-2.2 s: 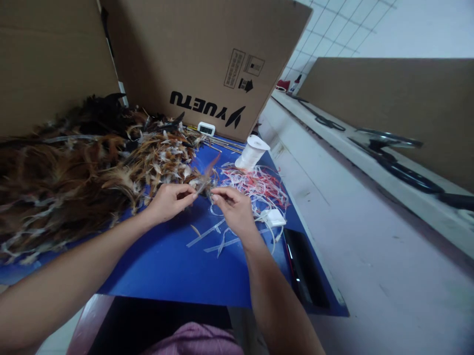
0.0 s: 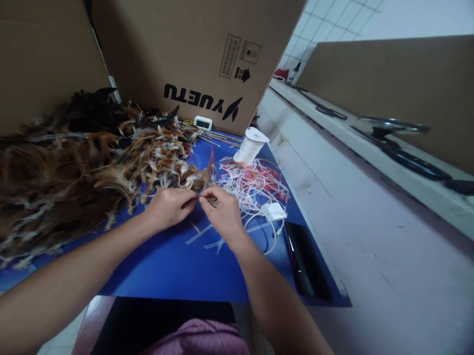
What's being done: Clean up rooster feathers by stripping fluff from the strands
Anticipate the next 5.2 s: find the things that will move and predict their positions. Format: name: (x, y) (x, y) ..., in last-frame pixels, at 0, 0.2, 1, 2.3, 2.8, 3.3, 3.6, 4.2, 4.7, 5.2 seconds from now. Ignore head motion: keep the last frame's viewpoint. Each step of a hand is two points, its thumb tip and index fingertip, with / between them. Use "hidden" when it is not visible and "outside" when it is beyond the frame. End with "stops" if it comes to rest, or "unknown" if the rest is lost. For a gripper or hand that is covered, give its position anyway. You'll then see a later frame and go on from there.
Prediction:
small bunch of brown rooster feathers: (207, 180) (209, 181) (208, 184) (209, 192) (188, 167) (187, 166) (189, 167) (194, 169) (210, 182) (209, 183)
left hand: (193, 201)/(196, 202) (193, 201)/(197, 201) (195, 202)/(198, 202) (200, 200)/(198, 207) (187, 179)/(185, 182) (187, 178)/(184, 179) (188, 179)/(185, 181) (192, 183)/(189, 187) (200, 196)/(198, 202) (200, 198)/(197, 205)
right hand: (203, 198)/(201, 198) (203, 198)/(206, 190) (201, 198)/(200, 197) (199, 199)/(200, 197) (223, 192)/(220, 190) (209, 197)/(209, 195) (212, 196)/(210, 198) (215, 188)/(219, 191) (207, 192)/(209, 190) (205, 196)/(207, 193)

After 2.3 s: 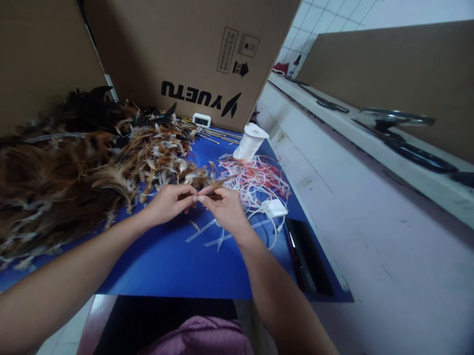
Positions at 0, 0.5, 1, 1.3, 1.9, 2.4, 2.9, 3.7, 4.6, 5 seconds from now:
small bunch of brown rooster feathers: (207, 189) (186, 165) (185, 164) (186, 164) (192, 167) (209, 180) (207, 181) (207, 181) (204, 176) (168, 149)
left hand: (199, 198)/(197, 205) (185, 177)/(183, 180) (185, 176)/(183, 178) (186, 177)/(184, 179) (191, 181)/(188, 185) (198, 194)/(197, 200) (199, 195)/(196, 203) (200, 195)/(197, 202) (194, 188)/(193, 193) (169, 161)/(167, 164)
right hand: (198, 197)/(199, 194) (222, 189)/(219, 187) (208, 195)/(209, 193) (212, 194)/(209, 196) (214, 185)/(218, 188) (205, 190)/(208, 187) (203, 194)/(206, 191) (200, 192)/(207, 194) (202, 193)/(203, 191) (195, 202)/(187, 202)

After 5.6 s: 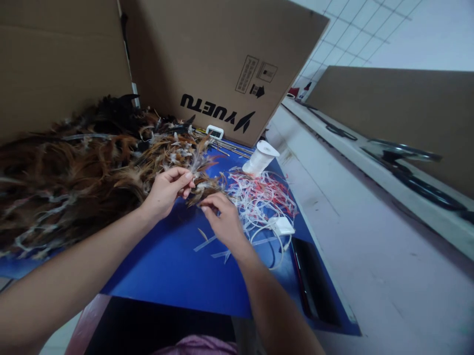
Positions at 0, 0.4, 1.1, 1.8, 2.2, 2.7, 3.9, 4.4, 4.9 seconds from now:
small bunch of brown rooster feathers: (197, 164) (204, 172) (216, 185) (217, 186) (219, 188) (221, 190) (222, 191) (214, 181) (193, 163)
brown rooster feather: (200, 200) (219, 198) hidden hidden hidden hidden hidden hidden hidden
left hand: (195, 176)/(191, 180) (201, 183)/(198, 187) (210, 194)/(206, 199) (208, 194)/(206, 198) (209, 196)/(207, 201) (209, 200)/(208, 203) (209, 200)/(209, 204) (205, 192)/(204, 195) (195, 179)/(191, 184)
right hand: (206, 206)/(199, 206) (218, 199)/(220, 196) (219, 203)/(217, 199) (207, 207)/(215, 196) (211, 201)/(210, 202) (222, 200)/(216, 204) (221, 202)/(214, 206) (246, 194)/(245, 189) (229, 197)/(224, 194)

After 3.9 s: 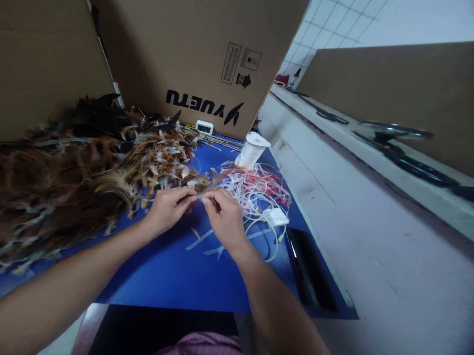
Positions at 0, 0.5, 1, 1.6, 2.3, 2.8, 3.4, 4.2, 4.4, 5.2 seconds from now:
small bunch of brown rooster feathers: (210, 187) (201, 178) (175, 160) (170, 155) (180, 166) (192, 173) (204, 184) stops
long brown rooster feather: hidden hidden hidden hidden (216, 186) (218, 185) (218, 201) (218, 208) stops
left hand: (197, 197)/(198, 202) (193, 189)/(192, 193) (178, 177)/(175, 182) (173, 174)/(170, 175) (182, 181)/(178, 182) (193, 191)/(190, 197) (198, 203)/(193, 206) (199, 203)/(196, 208) stops
right hand: (208, 199)/(202, 203) (231, 188)/(230, 183) (217, 193)/(211, 190) (196, 206)/(181, 196) (215, 190)/(219, 186) (218, 189)/(226, 183) (214, 193)/(218, 189) (204, 199)/(209, 196) (205, 199)/(207, 197) (203, 201)/(206, 199)

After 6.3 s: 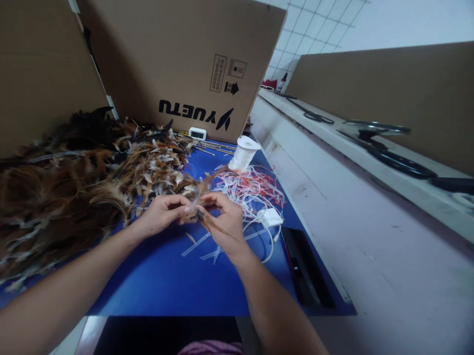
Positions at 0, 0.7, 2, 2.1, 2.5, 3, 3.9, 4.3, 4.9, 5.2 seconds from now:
small bunch of brown rooster feathers: (198, 194) (198, 197) (163, 167) (164, 167) (170, 170) (172, 171) (177, 176) (178, 176) (179, 178) (181, 179)
fluffy brown rooster feather: hidden hidden hidden hidden (191, 202) (200, 200) (202, 199) (204, 198) stops
left hand: (193, 209)/(191, 215) (191, 208)/(189, 214) (166, 184)/(163, 187) (167, 184)/(163, 187) (170, 185)/(167, 188) (173, 188)/(169, 190) (177, 191)/(173, 194) (178, 192)/(175, 196) stops
right hand: (195, 207)/(198, 202) (218, 190)/(220, 187) (187, 213)/(179, 207) (188, 212)/(179, 206) (194, 205)/(192, 207) (199, 204)/(203, 193) (204, 200)/(207, 201) (209, 195)/(208, 200) (209, 193)/(211, 196) (211, 192)/(212, 193)

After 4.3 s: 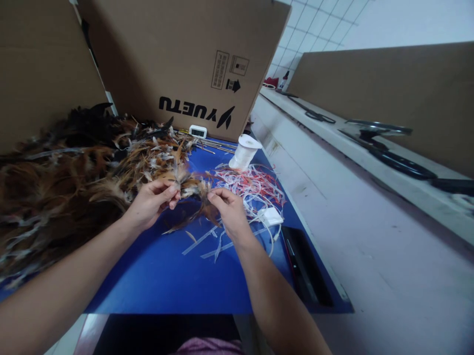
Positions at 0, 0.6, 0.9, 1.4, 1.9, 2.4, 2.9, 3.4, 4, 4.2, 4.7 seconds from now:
small bunch of brown rooster feathers: (179, 175) (180, 177) (182, 177) (183, 178) (188, 181) (196, 191) (199, 197) (202, 197) stops
fluffy brown rooster feather: (205, 197) (207, 196) (208, 196) (210, 195) (196, 205) (215, 206) (212, 210) stops
left hand: (179, 190)/(176, 194) (179, 191)/(177, 193) (181, 191)/(179, 194) (182, 192)/(179, 195) (183, 192)/(182, 196) (186, 198)/(186, 201) (186, 202)/(189, 201) stops
right hand: (210, 194)/(209, 199) (210, 192)/(212, 195) (212, 191)/(213, 192) (214, 190)/(217, 188) (197, 207)/(194, 208) (209, 201)/(204, 204) (206, 206)/(202, 208) (206, 207)/(202, 210) (205, 208)/(202, 210) stops

